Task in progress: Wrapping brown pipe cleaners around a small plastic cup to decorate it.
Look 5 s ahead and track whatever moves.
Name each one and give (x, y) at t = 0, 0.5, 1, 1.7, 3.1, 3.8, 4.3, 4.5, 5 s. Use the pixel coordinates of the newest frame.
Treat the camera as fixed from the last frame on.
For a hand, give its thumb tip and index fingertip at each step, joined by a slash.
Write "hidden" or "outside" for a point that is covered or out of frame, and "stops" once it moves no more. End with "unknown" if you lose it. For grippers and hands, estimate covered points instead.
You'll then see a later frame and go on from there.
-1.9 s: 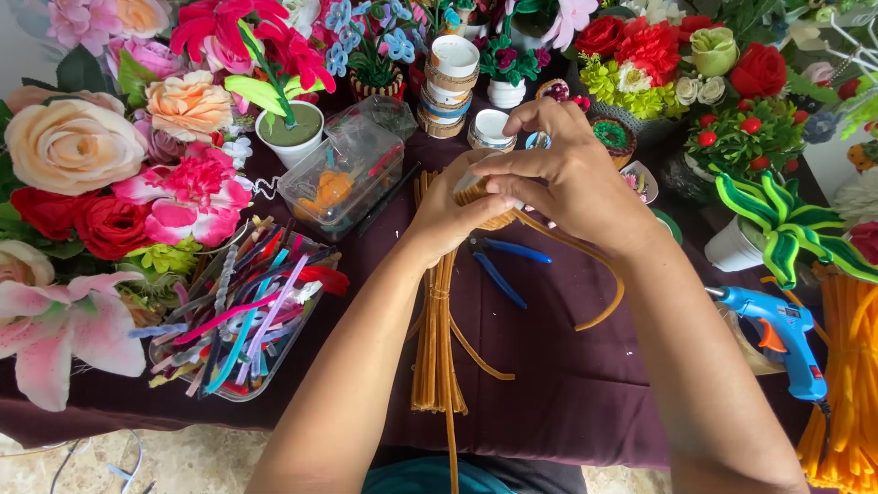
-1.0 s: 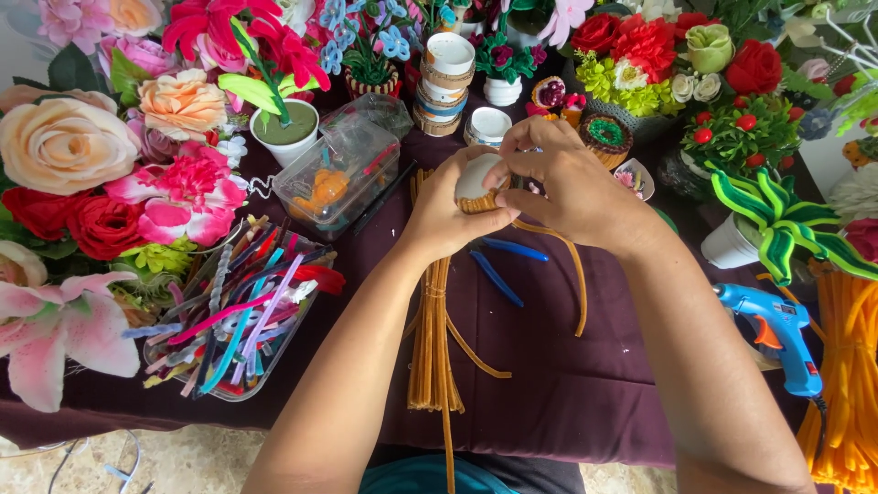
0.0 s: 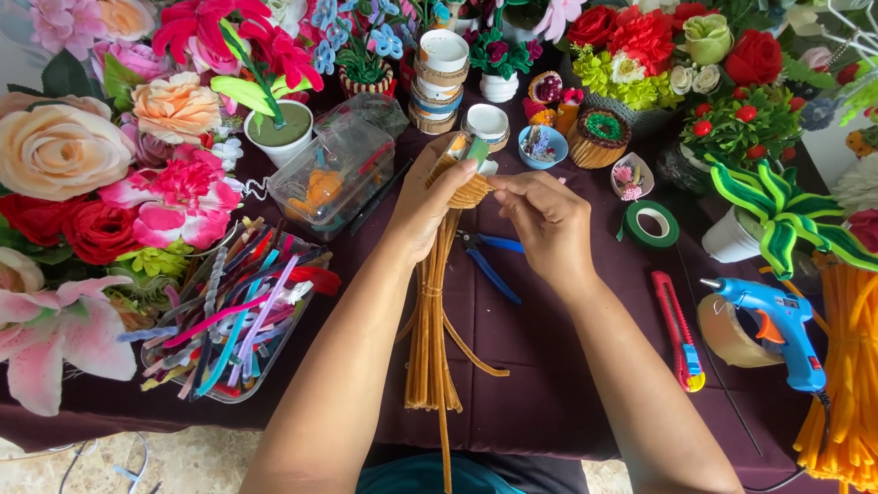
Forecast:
small plastic cup wrapped in brown pipe cleaners: (464, 172) (472, 175) (467, 178) (468, 182) (426, 162) (442, 166) stops
single brown pipe cleaner: (497, 188) (509, 191) (609, 246) (564, 217) (523, 164) (553, 158) (554, 161) (548, 162) (566, 170)
blue-handled cutting pliers: (490, 257) (490, 257) (490, 257) (490, 257) (479, 249) (485, 213) stops
left hand: (482, 161)/(470, 152) (468, 151)/(479, 149) (482, 170)/(475, 164) (482, 156)/(475, 155) (441, 146)/(427, 141) (462, 161)/(436, 138) (463, 164)/(433, 139) stops
right hand: (491, 192)/(490, 184) (500, 186)/(493, 183) (501, 188)/(498, 185) (510, 187)/(498, 188) (481, 274)/(496, 235) (489, 212)/(473, 207) (484, 208)/(466, 218) stops

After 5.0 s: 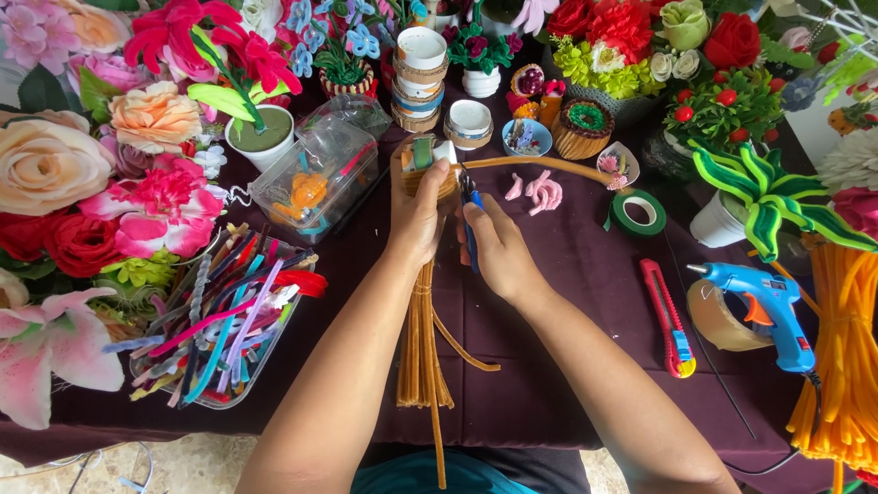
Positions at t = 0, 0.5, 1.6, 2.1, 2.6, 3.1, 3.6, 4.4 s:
small plastic cup wrapped in brown pipe cleaners: (427, 165) (409, 155) (463, 173) (463, 170) (465, 172) (437, 162) (432, 176) (455, 175)
single brown pipe cleaner: (538, 161) (507, 213) (507, 213) (507, 213) (507, 213) (510, 211) (518, 195) (477, 196)
blue-handled cutting pliers: (472, 214) (464, 244) (475, 257) stops
left hand: (454, 160)/(423, 136) (420, 143)/(400, 134) (479, 178)/(457, 139) (481, 181)/(451, 131) (484, 186)/(463, 139) (445, 151)/(438, 133) (416, 142)/(428, 151) (486, 182)/(456, 147)
right hand: (470, 205)/(454, 219) (454, 265)/(480, 237) (491, 179)/(491, 187) (484, 187)/(487, 188) (480, 189)/(478, 196) (478, 205)/(476, 199) (510, 191)/(506, 189) (487, 190)/(482, 187)

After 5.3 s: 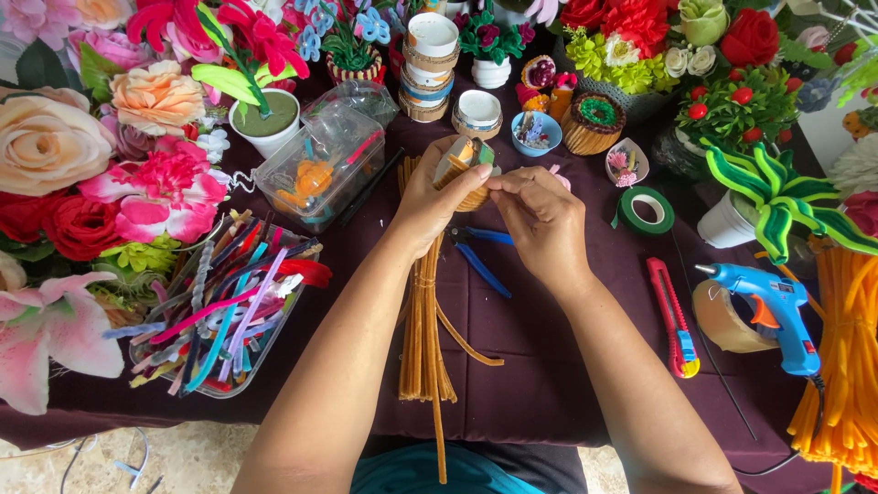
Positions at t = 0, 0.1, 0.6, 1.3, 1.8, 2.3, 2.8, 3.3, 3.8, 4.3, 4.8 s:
small plastic cup wrapped in brown pipe cleaners: (464, 170) (463, 170) (479, 187) (476, 184) (473, 183) (460, 166) (460, 165) (466, 168) (452, 170) (434, 157) (435, 157)
single brown pipe cleaner: (495, 191) (493, 190) (531, 233) (530, 246) (523, 254) (523, 223) (529, 192) (500, 181) (541, 172) (500, 128) (509, 132)
blue-handled cutting pliers: (480, 251) (480, 251) (480, 251) (480, 251) (480, 251) (480, 251) (480, 251) (480, 251) (480, 251) (474, 242) (477, 207)
left hand: (489, 171)/(470, 146) (484, 170)/(467, 146) (500, 189)/(487, 156) (507, 204)/(493, 166) (510, 212)/(493, 159) (498, 185)/(471, 139) (461, 145)/(465, 142) (482, 164)/(474, 148) (466, 154)/(463, 154) (440, 129)/(433, 136) (455, 147)/(432, 134)
right hand: (492, 188)/(485, 185) (492, 189)/(490, 188) (484, 174)/(481, 164) (492, 187)/(477, 184) (492, 192)/(496, 180) (485, 176)/(479, 143) (484, 169)/(478, 169) (493, 179)/(483, 180) (496, 186)/(496, 177) (478, 270)/(490, 228) (478, 208)/(465, 208)

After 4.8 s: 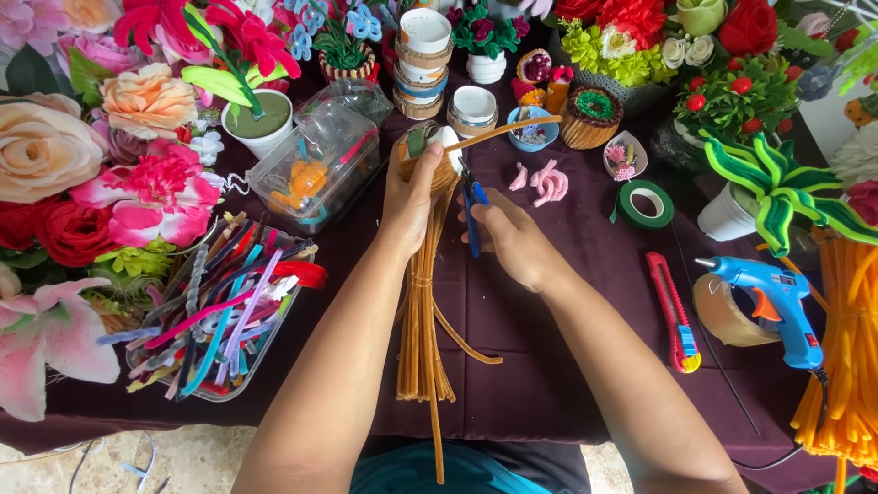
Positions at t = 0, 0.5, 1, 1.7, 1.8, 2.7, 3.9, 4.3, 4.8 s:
small plastic cup wrapped in brown pipe cleaners: (429, 155) (435, 156) (435, 157) (416, 147) (421, 147) (467, 164) (469, 167) (468, 170) (423, 151)
single brown pipe cleaner: (502, 129) (520, 133) (521, 142) (473, 213) (473, 213) (473, 213) (473, 213) (473, 213) (442, 220)
blue-handled cutting pliers: (472, 206) (472, 210) (475, 212) (464, 238) (460, 241) (470, 258) stops
left hand: (449, 145)/(427, 132) (459, 152)/(438, 130) (463, 153)/(442, 133) (418, 132)/(392, 121) (419, 129)/(415, 124) (486, 176)/(472, 127) (479, 167)/(469, 125) (475, 161)/(471, 130) (403, 133)/(424, 130)
right hand: (473, 206)/(461, 206) (473, 194)/(457, 208) (476, 191)/(458, 216) (454, 248)/(477, 230) (450, 256)/(477, 231) (486, 183)/(483, 184) (481, 182)/(487, 186) (487, 183)/(488, 189) (447, 218)/(444, 215)

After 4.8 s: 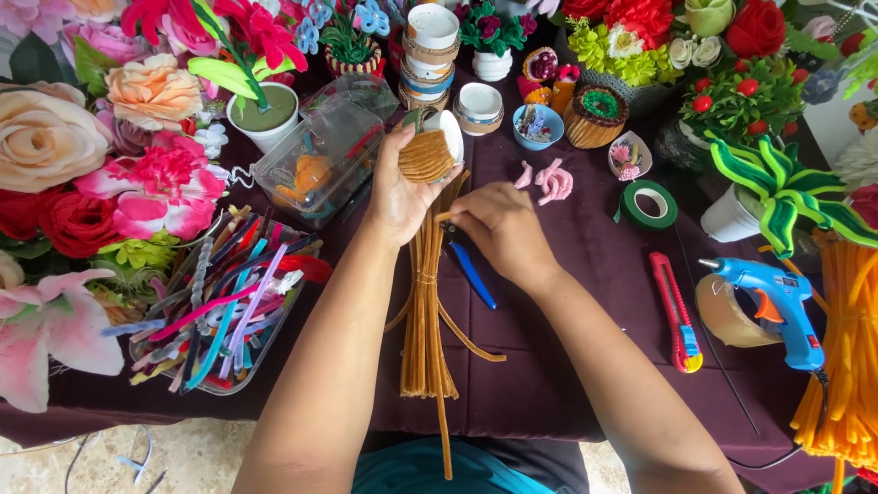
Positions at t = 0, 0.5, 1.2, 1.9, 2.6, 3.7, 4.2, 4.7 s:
small plastic cup wrapped in brown pipe cleaners: (429, 147) (463, 150) (466, 157) (467, 170) (478, 190) (466, 162) stops
single brown pipe cleaner: (450, 215) (504, 153) (499, 181) (510, 220) (513, 262) (513, 220) (487, 168) (490, 174)
left hand: (410, 128)/(431, 125) (503, 179)/(469, 128) (497, 172)/(468, 123) (496, 173)/(485, 138) (513, 211)/(504, 161) (500, 178)/(480, 130) (456, 127)/(467, 124) (473, 153)/(475, 119)
right hand: (452, 215)/(449, 211) (511, 168)/(514, 161) (496, 180)/(495, 176) (508, 170)/(500, 162) (500, 191)/(493, 181) (504, 174)/(510, 141) (488, 171)/(481, 168) (489, 173)/(487, 169)

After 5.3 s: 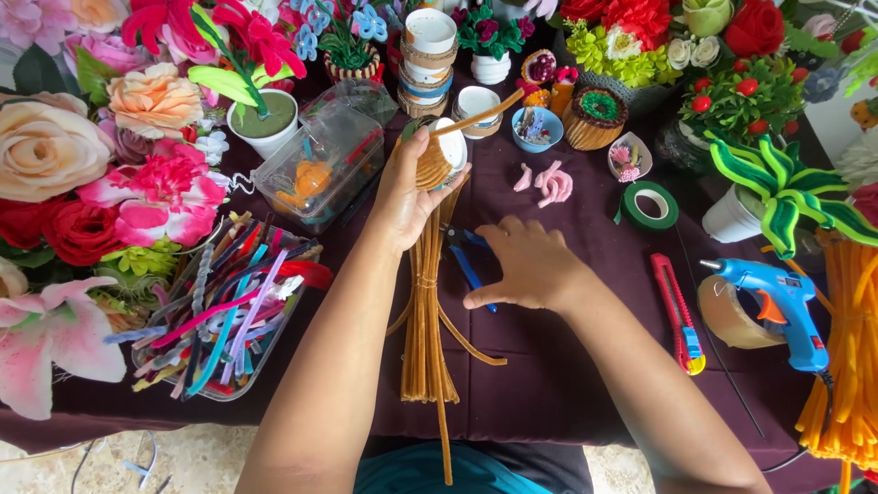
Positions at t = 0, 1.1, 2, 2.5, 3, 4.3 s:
small plastic cup wrapped in brown pipe cleaners: (435, 152) (459, 157) (458, 157) (458, 158) (431, 147) (489, 174)
single brown pipe cleaner: (480, 117) (525, 143) (528, 146) (530, 159) (487, 211) hidden
blue-handled cutting pliers: (469, 258) (498, 207) (496, 211) (494, 214) (471, 242) (489, 254)
left hand: (426, 122)/(433, 131) (481, 158)/(457, 126) (479, 160)/(456, 127) (484, 162)/(461, 128) (438, 136)/(420, 118) (505, 180)/(495, 128)
right hand: (462, 305)/(483, 233) (491, 204)/(478, 213) (489, 201)/(474, 224) (486, 204)/(473, 227) (452, 267)/(491, 230) (510, 185)/(508, 189)

